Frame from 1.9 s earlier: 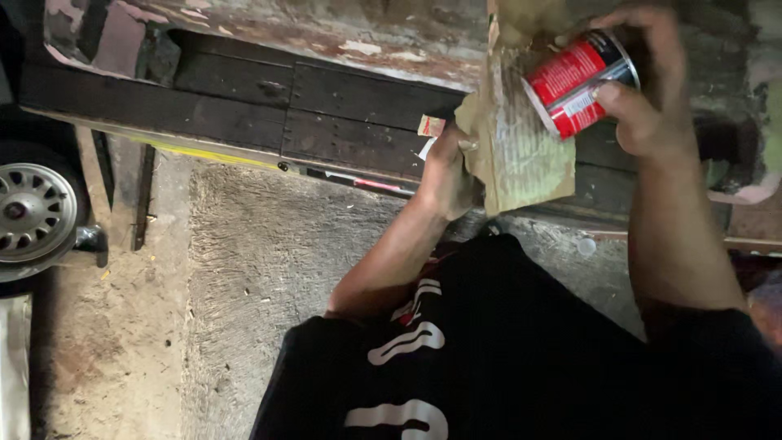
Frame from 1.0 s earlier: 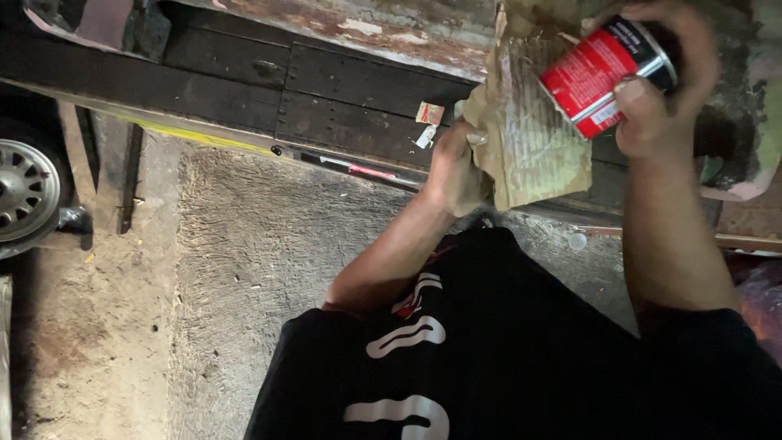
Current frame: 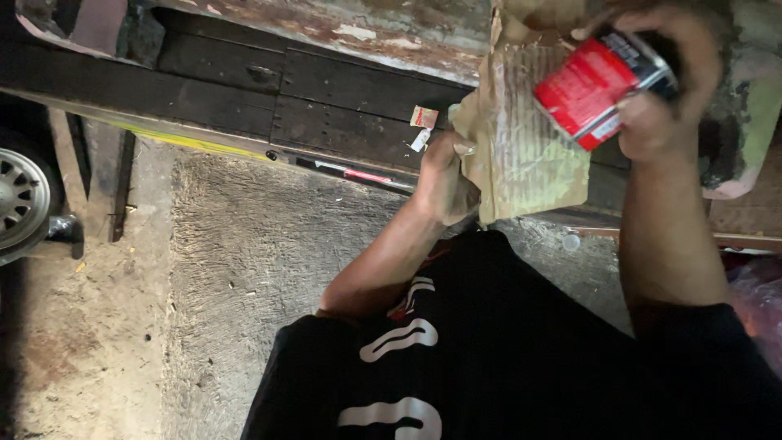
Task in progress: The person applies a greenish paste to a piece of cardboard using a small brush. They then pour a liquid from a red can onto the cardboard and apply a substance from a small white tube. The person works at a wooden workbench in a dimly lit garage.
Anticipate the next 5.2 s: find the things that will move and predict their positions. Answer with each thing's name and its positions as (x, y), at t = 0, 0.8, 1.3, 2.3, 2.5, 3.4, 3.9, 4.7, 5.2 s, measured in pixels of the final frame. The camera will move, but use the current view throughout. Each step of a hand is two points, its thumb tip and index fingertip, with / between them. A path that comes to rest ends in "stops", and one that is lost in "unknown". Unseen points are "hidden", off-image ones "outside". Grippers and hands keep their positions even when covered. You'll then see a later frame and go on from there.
red can: (602, 87) (579, 89) (579, 88) (590, 87) (598, 85) (587, 75) (611, 74) (606, 66) (597, 68)
right hand: (619, 98)/(623, 24) (610, 104)/(613, 27) (600, 107)/(598, 35) (607, 104)/(612, 30) (620, 103)/(625, 25) (612, 89)/(612, 17) (618, 88)/(623, 11) (631, 81)/(640, 5) (629, 91)/(641, 13)

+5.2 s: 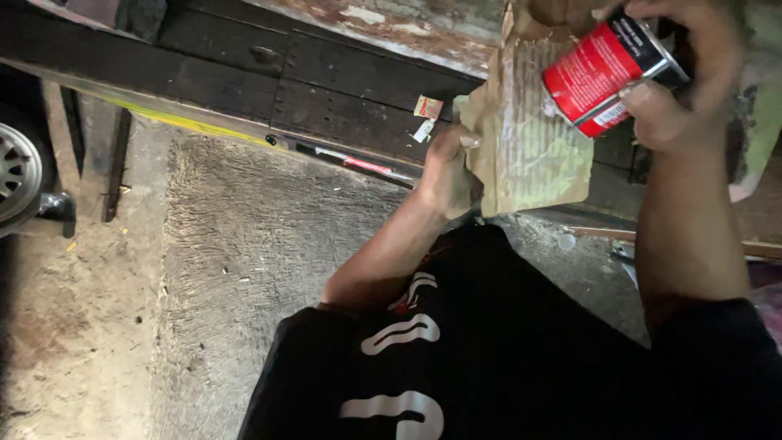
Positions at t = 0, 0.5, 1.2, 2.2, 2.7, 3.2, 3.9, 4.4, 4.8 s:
red can: (611, 73) (623, 87) (613, 79) (679, 84) (608, 81) (608, 84) (597, 77) (601, 75) (611, 53)
stained cardboard piece: (536, 109) (536, 110) (538, 109) (530, 114) (533, 121) (531, 119) (534, 119) (524, 116) (508, 105)
left hand: (473, 140)/(507, 118) (474, 141)/(505, 116) (472, 139)/(506, 113) (476, 129)/(500, 120) (477, 137)/(500, 124) (477, 138)/(501, 123) (484, 139)/(510, 131) (470, 129)/(494, 117) (460, 123)/(483, 107)
right hand: (642, 98)/(657, 21) (639, 101)/(655, 18) (626, 83)/(635, 10) (712, 114)/(729, 39) (634, 91)/(637, 22) (645, 92)/(638, 24) (617, 81)/(613, 21) (628, 80)/(635, 23) (667, 64)/outside

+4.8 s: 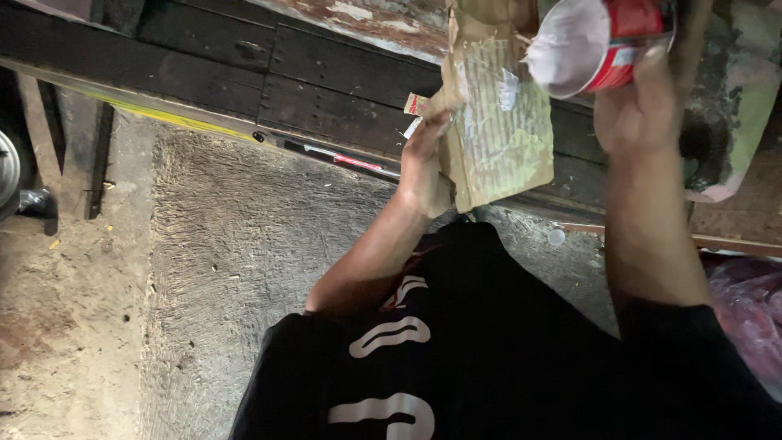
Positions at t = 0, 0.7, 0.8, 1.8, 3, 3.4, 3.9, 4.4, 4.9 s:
red can: (601, 43) (570, 75) (567, 75) (585, 74) (571, 92) (594, 94) (604, 91) (656, 70) (674, 43)
stained cardboard piece: (497, 98) (488, 93) (482, 92) (488, 96) (472, 94) (463, 93) (456, 97) (453, 98) (429, 84)
left hand: (448, 117)/(472, 99) (439, 118)/(458, 91) (437, 119)/(461, 93) (444, 122)/(464, 97) (427, 116)/(450, 90) (418, 122)/(435, 91) (411, 125)/(427, 92) (410, 128)/(429, 95) (388, 116)/(411, 85)
right hand: (658, 54)/outside (583, 81)/(615, 23) (568, 81)/(602, 32) (603, 82)/(627, 37) (607, 137)/(589, 51) (593, 143)/(609, 59) (545, 132)/(648, 53) (548, 114)/(674, 95) (514, 126)/(602, 92)

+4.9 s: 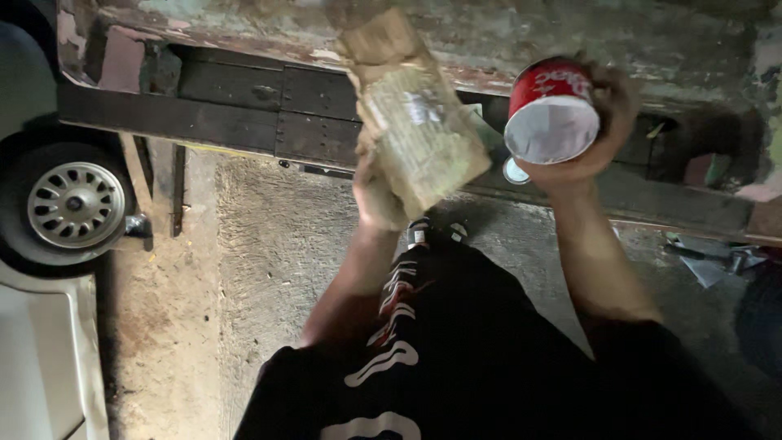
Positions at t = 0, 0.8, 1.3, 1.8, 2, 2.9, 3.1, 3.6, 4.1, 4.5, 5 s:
red can: (553, 111) (406, 90) (402, 77) stops
stained cardboard piece: (412, 111) (338, 88) (364, 98) (378, 95) (369, 99) (341, 95) (334, 93) (341, 97) (338, 101) (342, 106) (351, 117)
round metal can lid: (517, 171) (517, 171) (517, 171) (510, 151) (504, 149) (423, 119) (411, 120) (410, 123) (409, 122) (409, 119) (473, 156)
left hand: (374, 150)/(395, 114) (326, 145)/(338, 128) (341, 144)/(362, 134) (342, 144)/(362, 128) (334, 147)/(355, 134) (315, 153)/(338, 135) (315, 153)/(336, 135) (328, 151)/(345, 134) (331, 152)/(353, 141) (330, 155)/(348, 142) (338, 161)/(347, 153)
right hand: (513, 136)/(599, 94) (419, 156)/(436, 131) (448, 169)/(463, 149) (491, 168)/(529, 137) (488, 171)/(524, 137) (421, 148)/(436, 113) (410, 152)/(432, 110) (407, 155)/(428, 113) (402, 148)/(424, 115) (403, 143)/(424, 115) (425, 111)/(435, 107)

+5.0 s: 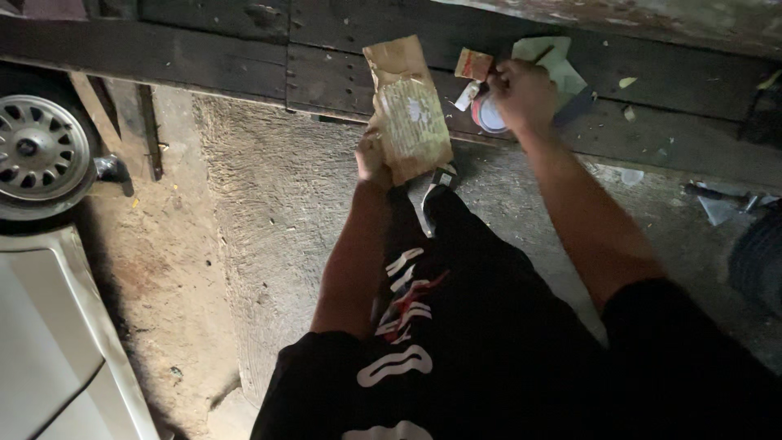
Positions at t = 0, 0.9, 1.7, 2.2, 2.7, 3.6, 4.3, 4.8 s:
stained cardboard piece: (409, 108) (427, 82) (489, 82) stops
small white tube: (467, 97) (500, 101) (536, 185) (544, 248) (481, 169) (483, 168) (503, 143) (505, 137)
tiny tube cap: hidden hidden (522, 127) (556, 169) (562, 139) (571, 99) stops
left hand: (378, 134)/(386, 119) (392, 106)/(379, 93) (508, 149)/(502, 142) (502, 185)/(508, 179) (466, 148)/(467, 135) (468, 165)/(461, 166) (480, 141)/(476, 128) (490, 137)/(486, 133)
right hand: (490, 79)/(500, 71) (504, 85)/(532, 65) (521, 128)/(528, 120) (556, 175)/(550, 161) (509, 147)/(507, 131) (468, 175)/(477, 168) (486, 145)/(486, 146) (498, 146)/(497, 146)

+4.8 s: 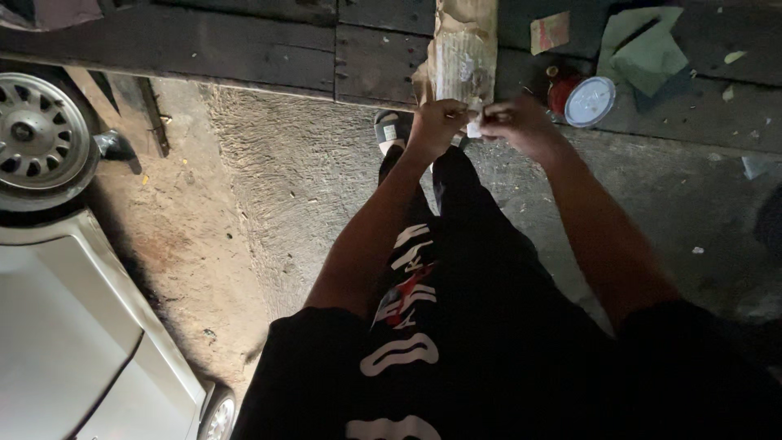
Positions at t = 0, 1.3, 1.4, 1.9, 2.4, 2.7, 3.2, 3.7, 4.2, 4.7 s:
small white tube: (474, 121) (479, 117) (479, 117) (478, 115) (476, 115) (478, 114) (475, 122) (474, 124) (468, 121) (460, 91)
left hand: (473, 114)/(470, 110) (480, 111)/(470, 113) (482, 110)/(470, 111) (477, 109)/(470, 99) (477, 108)/(470, 104) (481, 107)/(471, 100) (474, 118)/(470, 115) (472, 121)/(470, 121) (471, 115)/(466, 114) (463, 90)/(460, 85)
right hand: (482, 124)/(482, 123) (480, 112)/(480, 113) (483, 107)/(482, 111) (481, 106)/(482, 116) (485, 104)/(483, 107) (483, 106)/(482, 117) (479, 117)/(475, 120) (475, 125)/(479, 125) (540, 71)/(541, 81) (541, 45)/(572, 32)

